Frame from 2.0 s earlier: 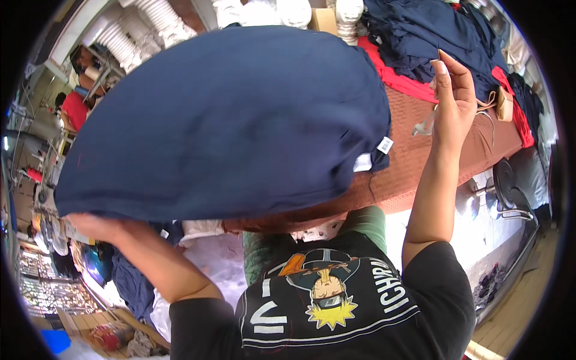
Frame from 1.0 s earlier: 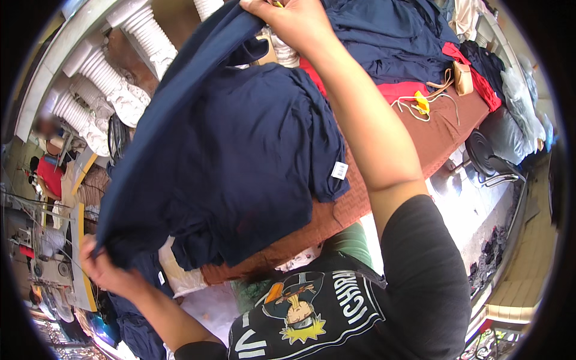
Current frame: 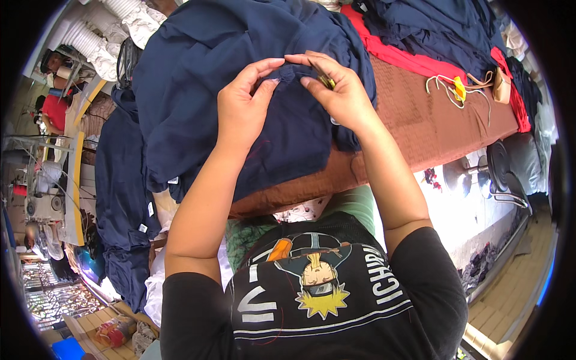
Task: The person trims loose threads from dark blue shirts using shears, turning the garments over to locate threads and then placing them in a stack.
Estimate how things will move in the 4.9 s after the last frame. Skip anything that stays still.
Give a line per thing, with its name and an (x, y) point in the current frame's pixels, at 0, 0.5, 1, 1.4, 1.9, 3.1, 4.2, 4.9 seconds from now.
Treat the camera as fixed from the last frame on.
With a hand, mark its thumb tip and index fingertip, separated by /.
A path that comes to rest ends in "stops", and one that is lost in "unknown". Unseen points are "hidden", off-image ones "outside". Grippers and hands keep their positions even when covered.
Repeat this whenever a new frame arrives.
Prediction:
yellow-handled thread snips: (324, 78) (338, 67) (306, 58) (348, 45) (295, 185) (331, 74) (325, 77) (316, 80)
left hand: (276, 78)/(279, 61) (277, 90)/(281, 64) (262, 58)/(261, 39) (274, 72)/(275, 52) (276, 74)/(275, 70) (289, 78)/(287, 76) (281, 108)/(283, 99) (272, 78)/(272, 61)
right hand: (304, 79)/(293, 60) (302, 70)/(301, 68) (273, 63)/(276, 55) (320, 41)/(310, 48) (279, 213)/(280, 189) (305, 75)/(304, 73) (320, 85)/(323, 70) (303, 85)/(286, 66)

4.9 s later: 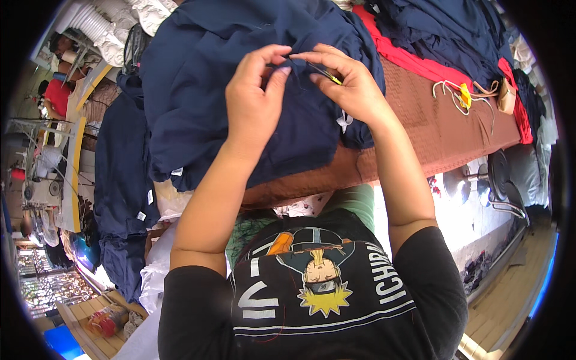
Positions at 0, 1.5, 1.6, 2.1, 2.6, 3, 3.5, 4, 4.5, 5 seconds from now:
dark blue shirt: (248, 76) (240, 81) (243, 79) (244, 76) (243, 77) (242, 73) (252, 75) (246, 101) (242, 107) (244, 118)
yellow-handled thread snips: (328, 75) (324, 88) (338, 86) (345, 82) (323, 99) (321, 96) (348, 78) (316, 133) (314, 134) (331, 173)
left hand: (285, 70)/(285, 53) (301, 84)/(289, 74) (313, 92)/(296, 75) (290, 80)/(285, 79) (284, 77)/(286, 76) (287, 73)/(286, 73) (267, 147)/(283, 125) (280, 179)/(278, 174) (278, 165)/(275, 164) (282, 161)/(285, 156)
right hand: (314, 79)/(298, 59) (307, 86)/(309, 75) (312, 83)/(317, 72) (329, 91)/(342, 74) (311, 106)/(326, 106) (310, 106)/(321, 93) (341, 88)/(352, 90) (293, 137)/(299, 130) (288, 129)/(298, 132) (305, 167)/(306, 160)

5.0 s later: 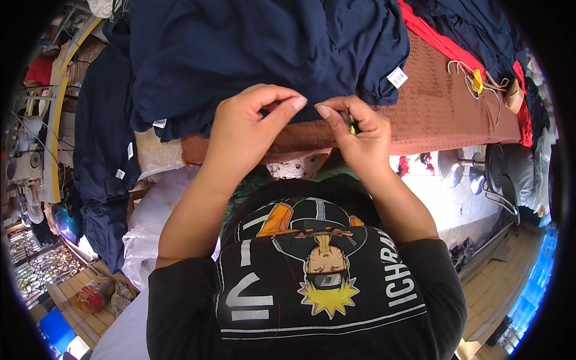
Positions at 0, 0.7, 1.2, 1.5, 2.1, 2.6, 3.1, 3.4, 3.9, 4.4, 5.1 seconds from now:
dark blue shirt: (252, 49) (255, 43) (257, 41) (257, 39) (258, 38) (240, 14) (238, 6) (242, 2) (249, 2) (266, 5) (261, 28)
yellow-handled thread snips: (351, 124) (342, 93) (340, 93) (339, 93) (340, 85) (354, 30) (359, 22) (322, 54) (355, 42) (429, 73) (344, 83)
left hand: (295, 103)/(297, 98) (306, 102)/(304, 91) (307, 103)/(305, 92) (307, 103)/(305, 92) (305, 107)/(306, 98) (265, 40)/(269, 43) (260, 40)/(270, 40) (260, 44)/(273, 43) (312, 70)/(308, 65) (287, 139)/(249, 134) (300, 77)/(301, 76)
right hand: (320, 113)/(322, 106) (335, 99)/(339, 79) unknown

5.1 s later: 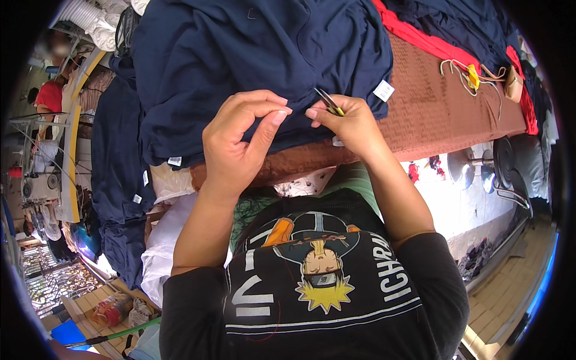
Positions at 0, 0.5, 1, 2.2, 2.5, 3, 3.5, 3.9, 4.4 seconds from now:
dark blue shirt: (248, 63) (255, 63) (254, 63) (276, 24) (264, 31) outside (252, 40) (263, 45) (272, 45)
yellow-handled thread snips: (331, 104) (354, 124) (344, 110) (365, 87) (387, 86) outside (398, 45) (383, 50) (468, 24)
left hand: (279, 111)/(280, 109) (310, 114)/(316, 103) (314, 128)/(306, 118) (317, 83)/(320, 73) (298, 26)/(290, 9) outside (321, 127)/(333, 102) (311, 20)/(289, 13) (403, 204)/(409, 145)
right hand: (307, 112)/(312, 116) (324, 126)/(331, 125) (335, 116)/(339, 100) (351, 87)/(361, 75) (363, 74)/(368, 68) outside (383, 24)/(385, 51) (360, 46)/(370, 62) (450, 16)/(451, 11)

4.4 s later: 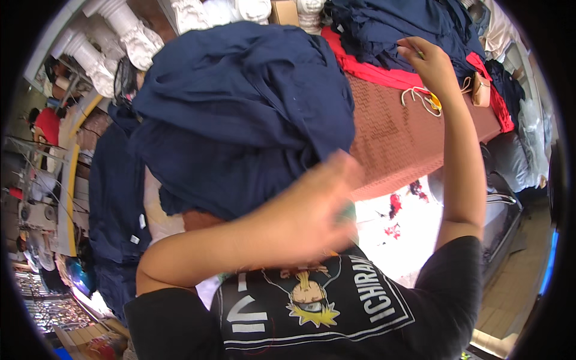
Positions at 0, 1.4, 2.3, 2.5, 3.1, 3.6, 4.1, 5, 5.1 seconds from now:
dark blue shirt: (243, 112) (246, 115) (247, 108) (235, 115) (238, 130) (239, 136) (239, 136) (235, 147) (235, 147)
yellow-handled thread snips: (418, 53) hidden (389, 83) (382, 88) (304, 161) (318, 141) (309, 162) (304, 158) (321, 151)
left hand: (357, 227)/(358, 179) (262, 22)/(258, 19) (225, 171)/(209, 150) (235, 173)/(222, 153) (241, 162)/(225, 137) (280, 161)/(281, 157) (278, 146)/(280, 148) (267, 173)/(259, 178) (228, 192)/(225, 197)
right hand: (399, 51)/(402, 45) (381, 122)/(379, 116) (372, 79)/(375, 72) (364, 86)/(371, 76) (283, 165)/(288, 170) (287, 146)/(298, 147) (301, 168)/(304, 159) (300, 166)/(304, 155) (310, 160)/(316, 149)

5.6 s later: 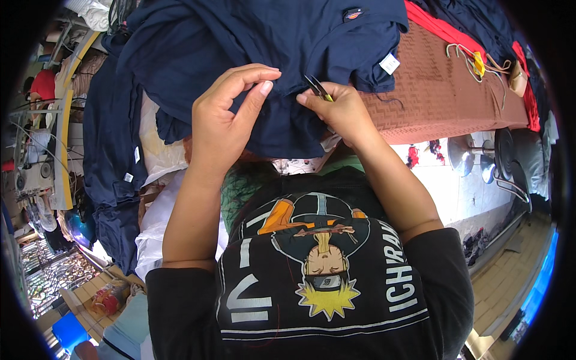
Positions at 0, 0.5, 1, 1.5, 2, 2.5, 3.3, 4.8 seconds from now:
dark blue shirt: (256, 49) (257, 51) (261, 50) (259, 48) (264, 48) (255, 29) (235, 28) (239, 36)
yellow-handled thread snips: (320, 91) (341, 118) (344, 124) (338, 97) (366, 82) (346, 35) (373, 19) (350, 31)
left hand: (268, 85)/(271, 75) (295, 102)/(293, 89) (308, 103)/(326, 91) (294, 65)/(300, 71) (257, 122)/(258, 107) (304, 60)/(277, 30) (301, 52)/(309, 29) (294, 45)/(301, 46)
right hand: (300, 100)/(307, 105) (320, 118)/(322, 118) (322, 126)/(322, 118) (324, 106)/(333, 89) (343, 81)/(349, 75) (306, 42)/(322, 56) (334, 19)/(347, 40) (330, 45)/(342, 24)

